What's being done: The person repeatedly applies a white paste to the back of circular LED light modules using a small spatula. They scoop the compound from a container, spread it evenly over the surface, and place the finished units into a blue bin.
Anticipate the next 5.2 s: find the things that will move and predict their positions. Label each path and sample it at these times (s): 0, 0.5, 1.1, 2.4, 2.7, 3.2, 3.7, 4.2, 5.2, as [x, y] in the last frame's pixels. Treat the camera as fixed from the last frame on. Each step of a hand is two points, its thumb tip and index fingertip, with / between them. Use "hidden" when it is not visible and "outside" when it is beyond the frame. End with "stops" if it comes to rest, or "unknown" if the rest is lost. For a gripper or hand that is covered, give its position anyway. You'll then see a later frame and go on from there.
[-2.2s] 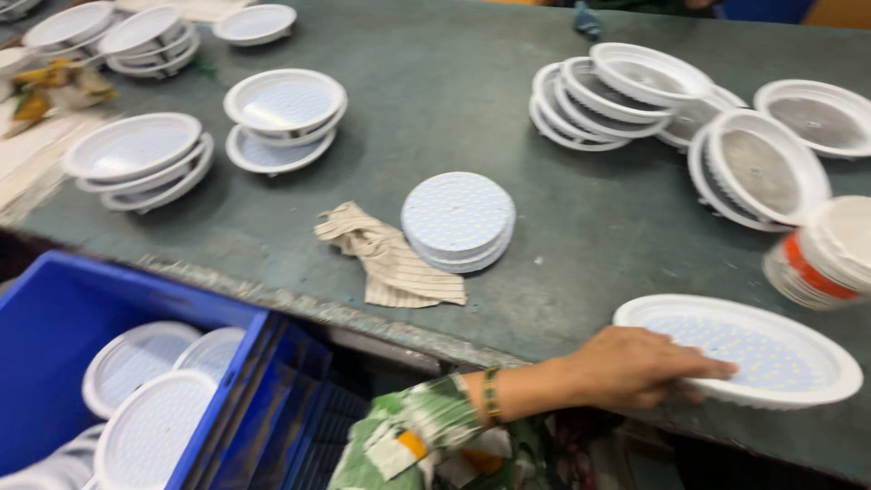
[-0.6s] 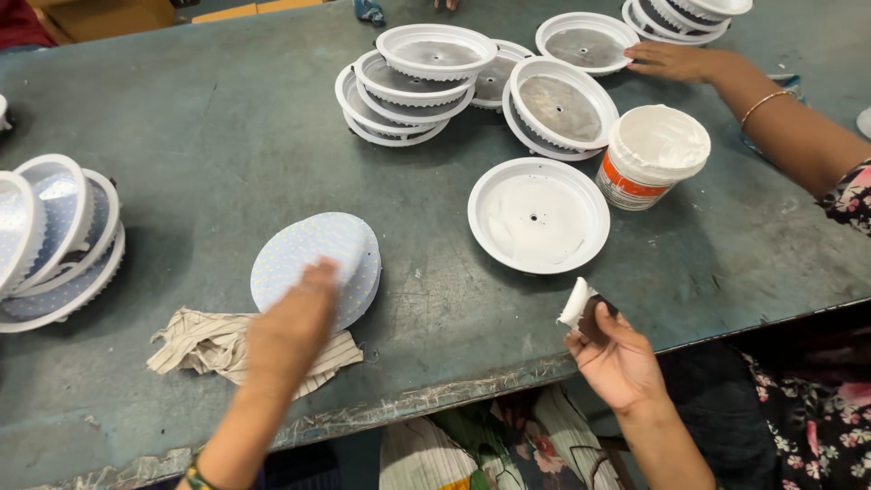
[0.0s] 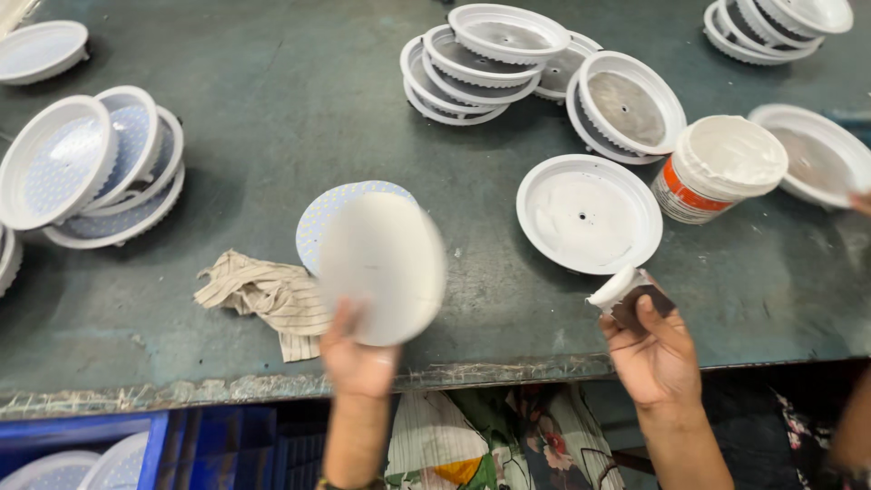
small metal spatula: [630, 298] [541, 272] [520, 286] [520, 372] [524, 322] [524, 375] [502, 301] [531, 323] [512, 301]
round LED board: [381, 268] [505, 322] [500, 322] [484, 341] [490, 346] [465, 326] [493, 337] [489, 336] [485, 309]
left hand: [340, 297]/[352, 267] [464, 336]/[474, 286] [483, 336]/[498, 293] [415, 325]/[473, 308] [420, 333]/[477, 318] [393, 330]/[442, 300] [431, 335]/[483, 315] [422, 335]/[474, 313] [438, 326]/[476, 296]
right hand: [646, 300]/[639, 281] [565, 291]/[557, 271] [530, 298]/[528, 280] [560, 385]/[534, 372] [559, 348]/[533, 334] [551, 407]/[530, 388] [537, 315]/[513, 306] [565, 339]/[543, 334] [546, 312]/[530, 297]

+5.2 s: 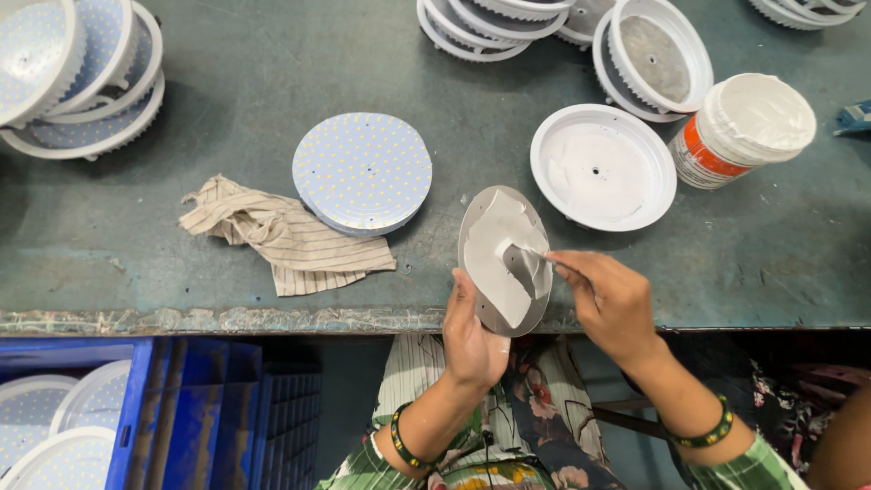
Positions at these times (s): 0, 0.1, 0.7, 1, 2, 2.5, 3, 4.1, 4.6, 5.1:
small metal spatula: [533, 255] [535, 273] [535, 286] [526, 262] [498, 325] [508, 311] [525, 319] [677, 286] [644, 286] [671, 302]
round LED board: [505, 261] [497, 261] [491, 269] [499, 273] [494, 280] [488, 276] [496, 279] [562, 247] [605, 283] [574, 288]
left hand: [456, 274]/[495, 247] [453, 274]/[490, 245] [444, 278]/[482, 247] [449, 282]/[493, 253] [444, 286]/[489, 260] [452, 275]/[484, 241] [445, 269]/[496, 247] [482, 207]/[514, 205] [532, 255]/[553, 244] [493, 238]/[522, 242]
right hand: [568, 269]/[554, 252] [558, 283]/[547, 267] [566, 299]/[549, 279] [566, 268]/[547, 251] [530, 324]/[516, 308] [534, 316]/[518, 300] [554, 330]/[536, 314] [699, 287]/[693, 274] [655, 286]/[647, 271] [693, 300]/[684, 283]

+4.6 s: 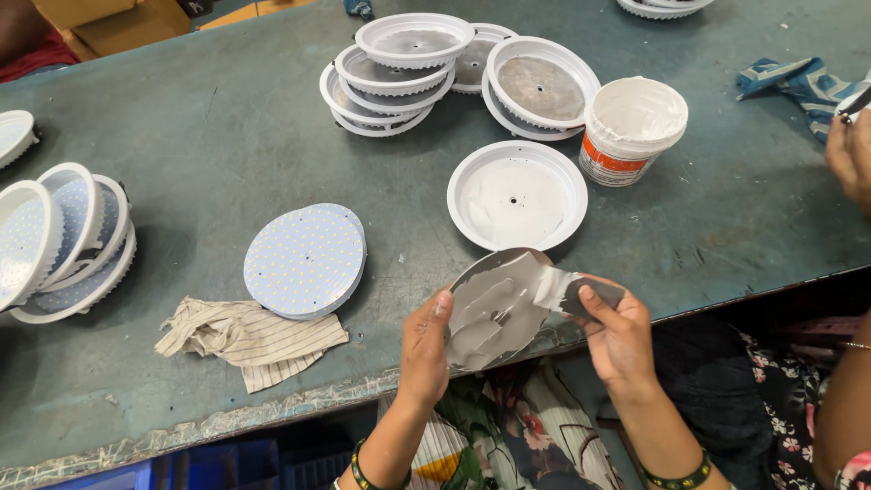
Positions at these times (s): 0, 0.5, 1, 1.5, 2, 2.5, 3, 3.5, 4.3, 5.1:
small metal spatula: [578, 293] [604, 301] [626, 297] [645, 298] [639, 289] [574, 319] [567, 351] [568, 332] [475, 285] [447, 305]
round LED board: [495, 309] [489, 317] [470, 222] [513, 196] [496, 196] [171, 327] [57, 385] stops
white round lamp housing: [517, 197] [517, 197] [517, 197] [517, 197] [500, 190] [174, 324] [53, 384] stops
round LED board: [305, 259] [305, 259] [305, 259] [305, 259] [305, 259] [305, 259] [305, 259] [295, 262] [450, 341] [432, 345]
left hand: [445, 298]/[471, 281] [421, 289]/[452, 284] [427, 207]/[447, 193] [542, 244]/[542, 212] [509, 240]/[520, 206] [202, 378]/[180, 353] [277, 316]/[226, 274] [315, 300]/[310, 263] [396, 361]/[413, 312] [412, 370]/[416, 312]
right hand: [586, 291]/[578, 278] [620, 295]/[611, 280] [641, 294]/[632, 279] [660, 297]/[653, 282] [646, 289]/[650, 265] [582, 314]/[570, 305] [582, 343]/[572, 332] [582, 326]/[571, 317] [487, 294]/[479, 276] [452, 313]/[449, 295]

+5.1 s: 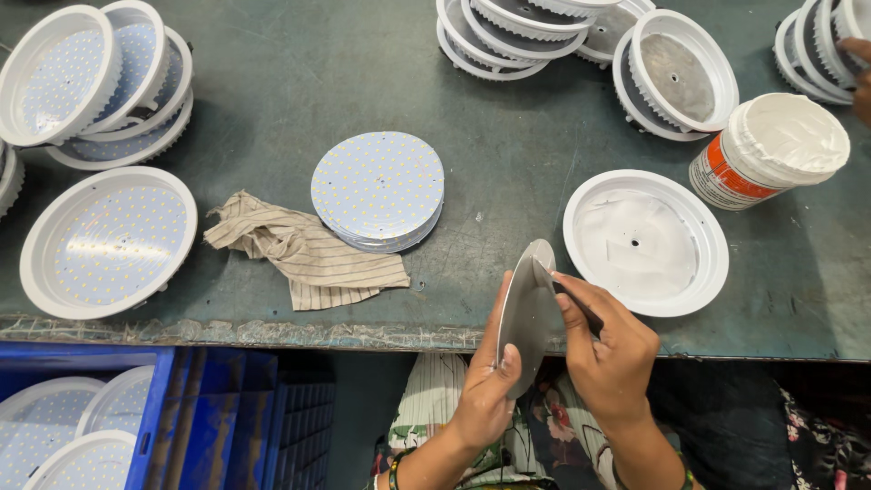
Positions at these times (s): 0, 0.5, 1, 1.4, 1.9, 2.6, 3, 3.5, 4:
small metal spatula: [555, 283] [500, 301] [492, 340] [489, 372] [499, 397] [529, 392] [548, 406] [515, 301] [522, 348]
round LED board: [525, 318] [510, 320] [510, 331] [497, 330] [512, 356] [490, 354] [460, 335] [483, 336] [473, 324]
left hand: [509, 340]/[510, 279] [484, 333]/[489, 272] [449, 321]/[485, 272] [446, 317]/[469, 268] [435, 315]/[503, 309] [398, 312]/[465, 301] [363, 310]/[432, 290] [410, 334]/[452, 287] [400, 332]/[443, 289]
right hand: [559, 293]/[561, 273] [520, 328]/[516, 307] [526, 373]/[504, 350] [518, 402]/[502, 382] [528, 436]/[510, 414] [553, 431]/[541, 412] [573, 425]/[559, 411] [547, 327]/[522, 313] [551, 376]/[529, 359]

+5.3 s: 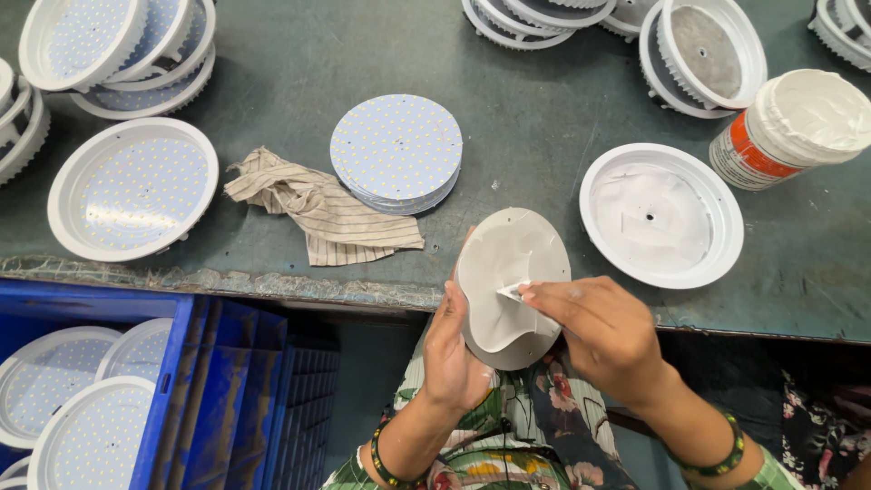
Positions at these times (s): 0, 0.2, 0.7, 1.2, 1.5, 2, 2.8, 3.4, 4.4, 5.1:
small metal spatula: [516, 291] [503, 283] [513, 357] [526, 325] [543, 348] [569, 259] [559, 265] [579, 353] [781, 333] [677, 284]
round LED board: [512, 289] [515, 286] [496, 280] [499, 284] [502, 283] [539, 300] [542, 305] [538, 267] [675, 199] [116, 165]
white round lamp housing: [661, 215] [661, 215] [661, 215] [661, 215] [661, 215] [661, 215] [661, 215] [661, 215] [661, 215] [117, 163]
left hand: [447, 278]/[480, 234] [448, 276]/[478, 231] [435, 268]/[467, 228] [431, 268]/[473, 234] [432, 264]/[477, 234] [458, 281]/[503, 249] [466, 284]/[504, 249] [453, 239]/[508, 228] [629, 267]/[672, 242] [198, 217]/[193, 181]
right hand: [558, 304]/[530, 287] [552, 302]/[524, 285] [550, 378]/[526, 361] [564, 346]/[537, 331] [576, 371]/[556, 356] [609, 284]/[585, 270] [602, 284]/[579, 273] [625, 375]/[603, 354] [787, 337]/[791, 328] [674, 282]/[672, 270]

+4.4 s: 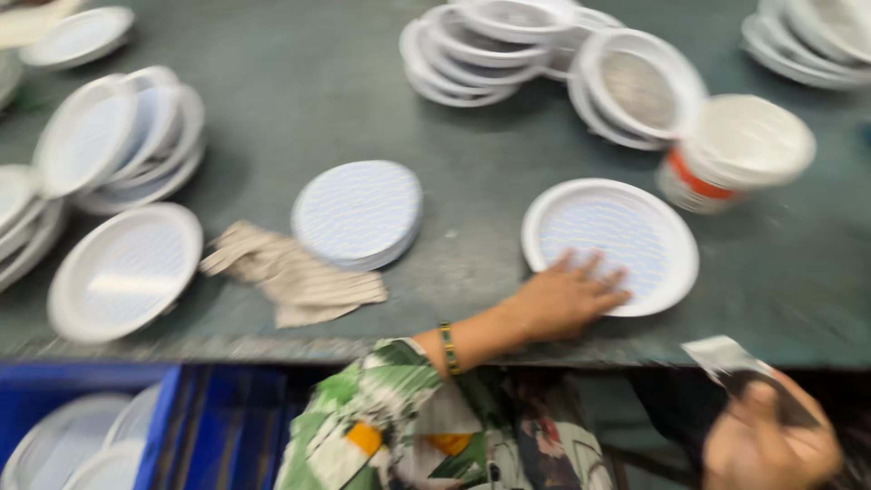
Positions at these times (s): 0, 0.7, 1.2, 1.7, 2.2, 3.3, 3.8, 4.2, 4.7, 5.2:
small metal spatula: [742, 377] [635, 328] [650, 346] [658, 331] [643, 327] [530, 288] [533, 292] [511, 326] [533, 312] [534, 292]
round LED board: [610, 248] [98, 253] [141, 245] [152, 242] stops
white round lamp housing: [610, 246] [101, 251] [142, 243] [150, 241] stops
round LED board: [357, 211] [357, 211] [357, 211] [374, 200] [275, 191] [531, 339] [515, 332] [508, 341] stops
left hand: [592, 312]/[630, 285] [175, 289]/[169, 258] [262, 254]/[230, 215] [430, 234]/[407, 186] [272, 230]/[247, 199] [473, 341]/[516, 327] [466, 335]/[506, 320] [461, 337]/[501, 326] [456, 344]/[495, 331] [457, 341]/[492, 324]
right hand: [748, 382]/[752, 371] [631, 327]/[629, 314] [666, 353]/[660, 337] [679, 332]/[674, 321] [663, 325]/[657, 312] [548, 326]/[527, 304] [562, 321]/[544, 301] [541, 344]/[520, 328] [560, 339]/[539, 324] [573, 324]/[551, 305]

